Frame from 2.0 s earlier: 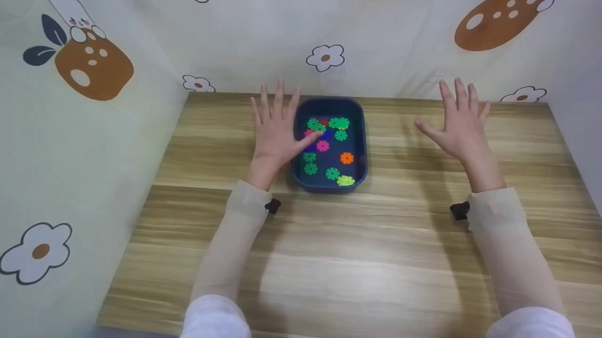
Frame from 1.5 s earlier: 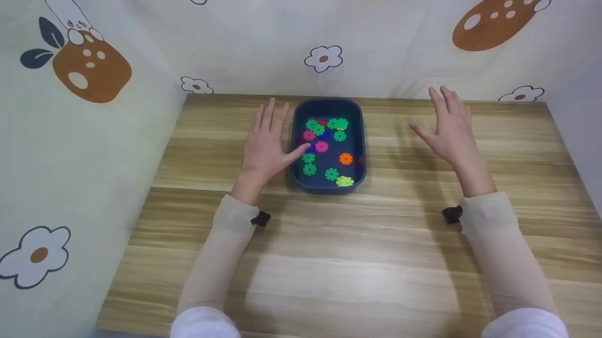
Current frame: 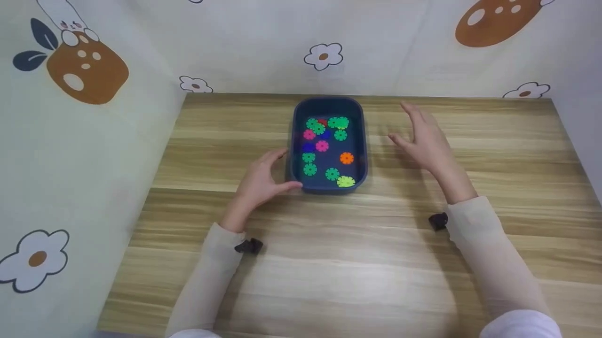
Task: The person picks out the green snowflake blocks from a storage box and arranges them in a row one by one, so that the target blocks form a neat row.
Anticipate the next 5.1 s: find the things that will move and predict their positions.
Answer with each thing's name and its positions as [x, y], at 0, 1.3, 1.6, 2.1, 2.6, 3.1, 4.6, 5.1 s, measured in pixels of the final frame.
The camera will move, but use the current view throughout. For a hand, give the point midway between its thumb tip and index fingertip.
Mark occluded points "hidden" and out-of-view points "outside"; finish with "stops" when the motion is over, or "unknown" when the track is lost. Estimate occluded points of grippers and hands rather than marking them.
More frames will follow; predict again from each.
right hand: [392, 121] [319, 138] [308, 147] [309, 164] [308, 172] [308, 174] [304, 170] [305, 161]

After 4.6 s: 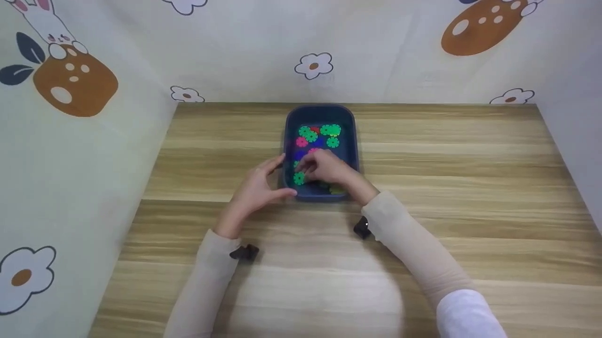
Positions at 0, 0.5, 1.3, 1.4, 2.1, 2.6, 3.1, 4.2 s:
green snowflake block: [299, 178] [300, 170] [305, 153] [306, 150] [319, 132] [336, 121] [352, 116] [370, 122]
right hand: [297, 179] [297, 169] [303, 153] [304, 150] [319, 132] [334, 122] [352, 117] [370, 125]

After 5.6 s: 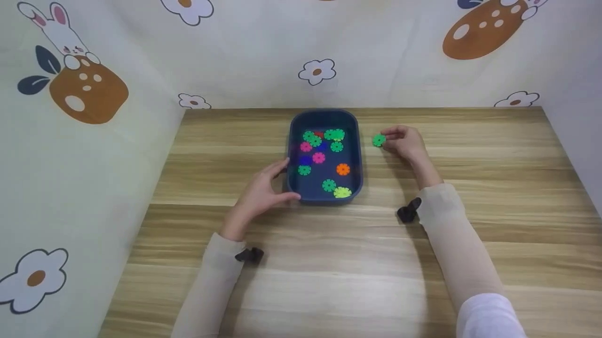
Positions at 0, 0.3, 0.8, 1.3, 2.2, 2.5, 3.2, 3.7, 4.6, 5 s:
right hand: [379, 142] [381, 141] [385, 140] [389, 138] [386, 137] [383, 136] [369, 131] [353, 129] [314, 143] [305, 151]

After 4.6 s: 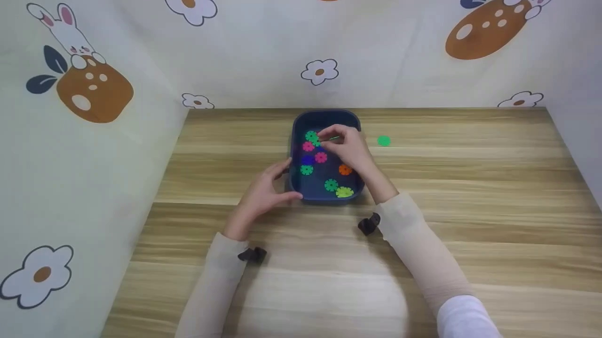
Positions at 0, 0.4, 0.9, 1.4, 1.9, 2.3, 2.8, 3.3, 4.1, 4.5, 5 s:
green snowflake block: [307, 170] [307, 170] [307, 170] [307, 170] [306, 176] [303, 180] [302, 179] [306, 173] [314, 156] [324, 146] [337, 137]
right hand: [317, 142] [308, 150] [306, 164] [305, 171] [305, 177] [302, 178] [300, 176] [303, 169] [313, 152] [325, 143] [339, 134]

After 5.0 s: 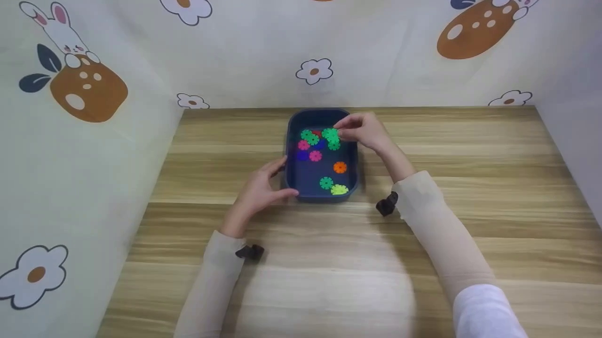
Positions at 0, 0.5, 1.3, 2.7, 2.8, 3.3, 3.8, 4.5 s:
green snowflake block: [332, 135] [350, 126] [377, 126] [390, 138] stops
right hand: [334, 132] [352, 123] [378, 125] [394, 137] [394, 138] [394, 138] [396, 136] [390, 134]

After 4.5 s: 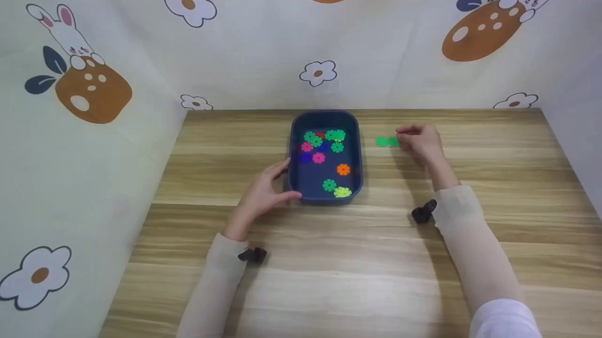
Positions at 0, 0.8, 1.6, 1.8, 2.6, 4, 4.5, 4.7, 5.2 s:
green snowflake block: [329, 186] [329, 186] [329, 186] [329, 186] [329, 186] hidden [311, 195] stops
right hand: [394, 136] [377, 136] [346, 143] [337, 147] [315, 174] [308, 200] [306, 195] stops

